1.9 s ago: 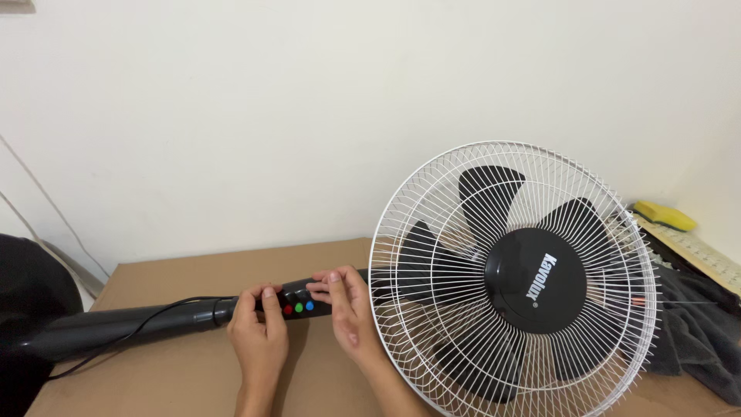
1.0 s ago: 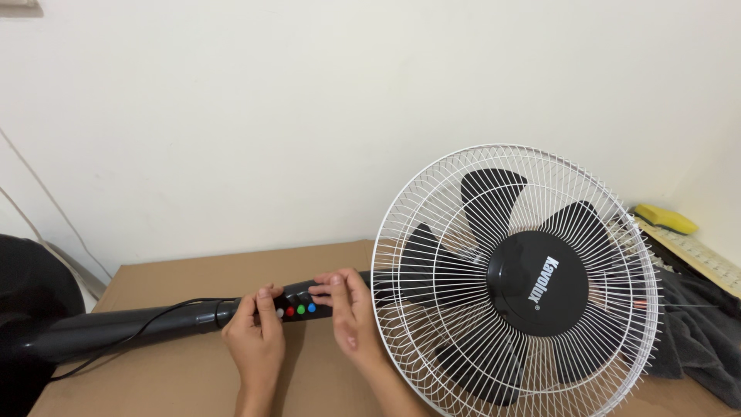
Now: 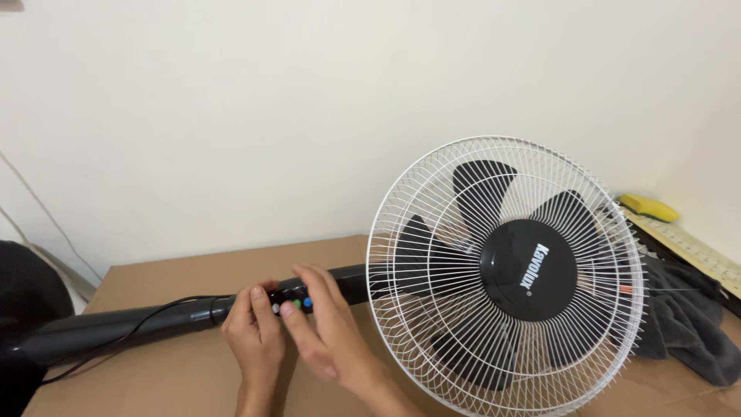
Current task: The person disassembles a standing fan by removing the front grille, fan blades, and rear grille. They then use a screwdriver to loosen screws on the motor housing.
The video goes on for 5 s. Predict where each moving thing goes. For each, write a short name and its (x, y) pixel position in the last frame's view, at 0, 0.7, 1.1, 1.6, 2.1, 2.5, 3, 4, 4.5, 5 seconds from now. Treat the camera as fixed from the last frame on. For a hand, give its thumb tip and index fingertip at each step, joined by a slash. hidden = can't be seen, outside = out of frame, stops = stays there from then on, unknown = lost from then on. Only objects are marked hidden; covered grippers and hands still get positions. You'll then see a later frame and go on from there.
black standing fan: (489, 273) (477, 275) (475, 271) (455, 265) (447, 263) (441, 272) (445, 275) stops
white front grille with black logo cap: (529, 270) (510, 270) (494, 265) (474, 259) (467, 259) (457, 271) (462, 277) stops
orange-handled screwdriver: (632, 290) (632, 290) (632, 290) (670, 295) (697, 167) (632, 117) (579, 120) (568, 126) (559, 132) (564, 132)
white plastic grille retaining ring: (505, 276) (477, 281) (469, 274) (453, 268) (444, 265) (444, 270) stops
left hand: (257, 289)/(269, 284) (406, 278)/(354, 240) (388, 260)/(363, 230) (374, 262)/(348, 236) (363, 268)/(335, 236) (353, 268)/(334, 234) (353, 275)/(334, 236) (358, 274)/(337, 236) stops
right hand: (286, 304)/(296, 265) (592, 253)/(635, 230) (598, 265)/(603, 257) (637, 303)/(635, 286) (699, 156)/(687, 142) (638, 107)/(615, 105) (585, 108)/(559, 109) (566, 115)/(565, 123) (560, 114)/(548, 128) (567, 111)/(552, 130)

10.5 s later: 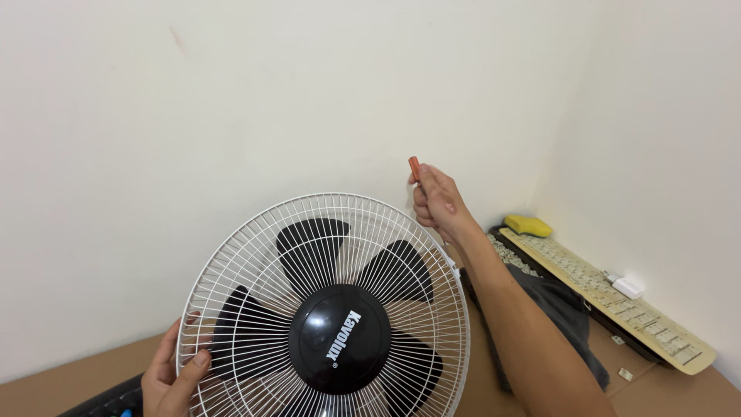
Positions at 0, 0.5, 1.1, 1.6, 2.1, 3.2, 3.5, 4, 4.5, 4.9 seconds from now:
right hand: (420, 164)/(412, 181) (417, 167)/(407, 186) (416, 168)/(406, 186) (416, 168)/(404, 188) (413, 172)/(407, 183) (416, 173)/(409, 190) (411, 177)/(408, 190) (418, 174)/(405, 193) stops

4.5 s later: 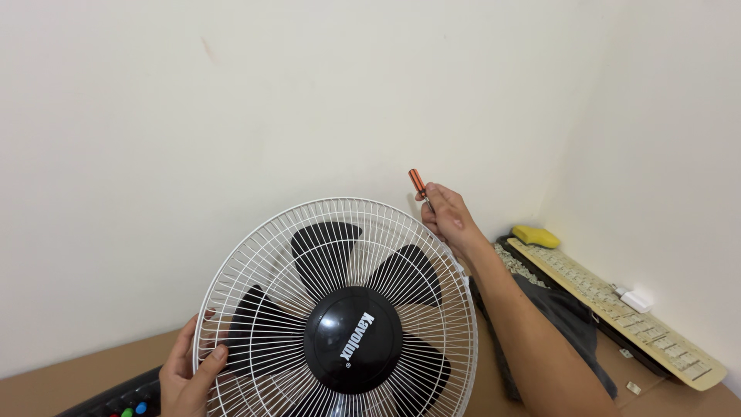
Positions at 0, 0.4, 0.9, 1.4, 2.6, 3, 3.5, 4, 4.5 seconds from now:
black standing fan: (339, 337) (339, 336) (338, 334) (339, 337) (337, 336) (338, 342) (341, 353) stops
orange-handled screwdriver: (423, 193) (426, 191) (427, 190) (422, 194) (459, 243) (449, 271) (431, 317) stops
left hand: (223, 348)/(209, 313) (223, 347)/(209, 314) (222, 347)/(207, 314) (224, 348)/(209, 314) (220, 350)/(207, 316) (183, 341)/(183, 330) (189, 340)/(190, 333) (210, 343)/(199, 323) (216, 343)/(204, 330)
right hand: (428, 184)/(417, 199) (433, 183)/(416, 199) (432, 185)/(417, 197) (422, 188)/(414, 200) (465, 244)/(461, 250) (458, 283)/(457, 278) (467, 271)/(455, 272) (469, 272)/(457, 269) (469, 272)/(460, 274)

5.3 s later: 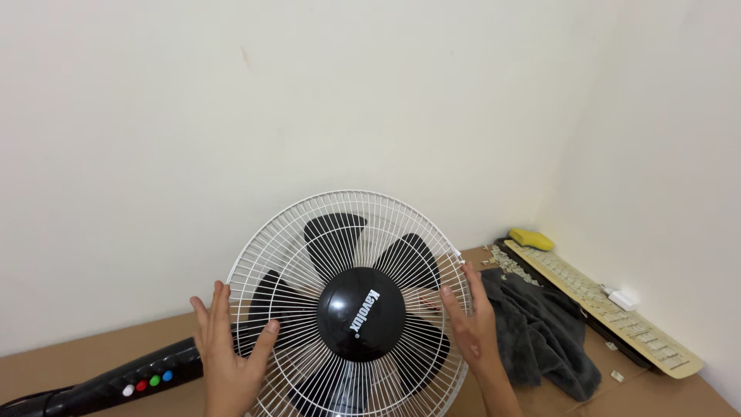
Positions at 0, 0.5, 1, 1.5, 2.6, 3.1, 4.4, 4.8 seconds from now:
white front grille with black logo cap: (361, 314) (361, 314) (361, 314) (358, 313) (351, 319) (361, 322) (575, 268) (583, 278)
left hand: (275, 321)/(227, 288) (276, 321)/(228, 281) (391, 283)/(376, 238) (464, 273)/(451, 267) (482, 270)/(464, 260) (493, 259)/(476, 248) (281, 292)/(259, 272) (274, 293)/(255, 276)
right hand: (444, 288)/(466, 263) (455, 295)/(466, 269) (463, 274)/(454, 274) (467, 270)/(454, 268) (468, 272)/(449, 275) (521, 324)/(494, 328) (644, 358)/(597, 342) (655, 363)/(617, 366)

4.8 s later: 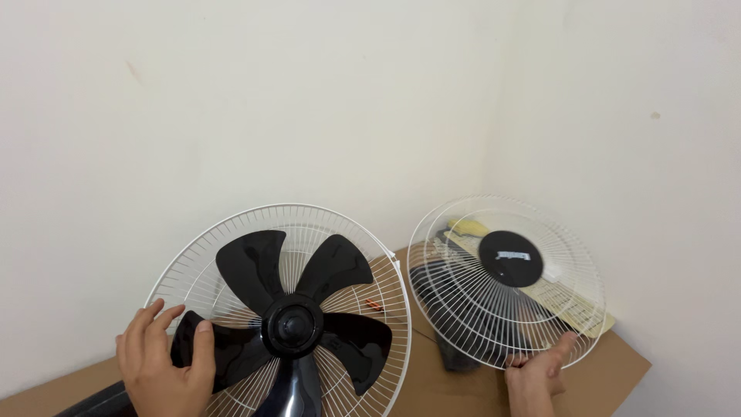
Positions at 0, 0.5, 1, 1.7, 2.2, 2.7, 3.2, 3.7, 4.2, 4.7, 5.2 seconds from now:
white front grille with black logo cap: (508, 264) (467, 273) (454, 277) stops
white plastic grille retaining ring: (278, 334) (278, 334) (278, 334) (269, 338) (276, 339) (276, 334) (270, 332) (361, 287) (487, 234) (477, 249) (459, 292)
left hand: (206, 326)/(182, 311) (191, 333)/(163, 316) (181, 338)/(154, 320) (146, 345)/(144, 347) (155, 334)/(153, 345) (152, 330)/(146, 339) (140, 323)/(134, 328) (188, 345)/(200, 306) (200, 329)/(217, 298) (135, 325)/(138, 312) (170, 355)/(148, 337)
right hand: (576, 330)/(548, 338) (509, 320)/(529, 330) (456, 334)/(500, 321) (407, 268)/(399, 271) (389, 250)/(387, 255) (387, 245)/(393, 249) (390, 234)/(393, 234) (474, 227)/(465, 229) (555, 293)/(554, 288) (540, 298)/(540, 313) (459, 308)/(499, 291)

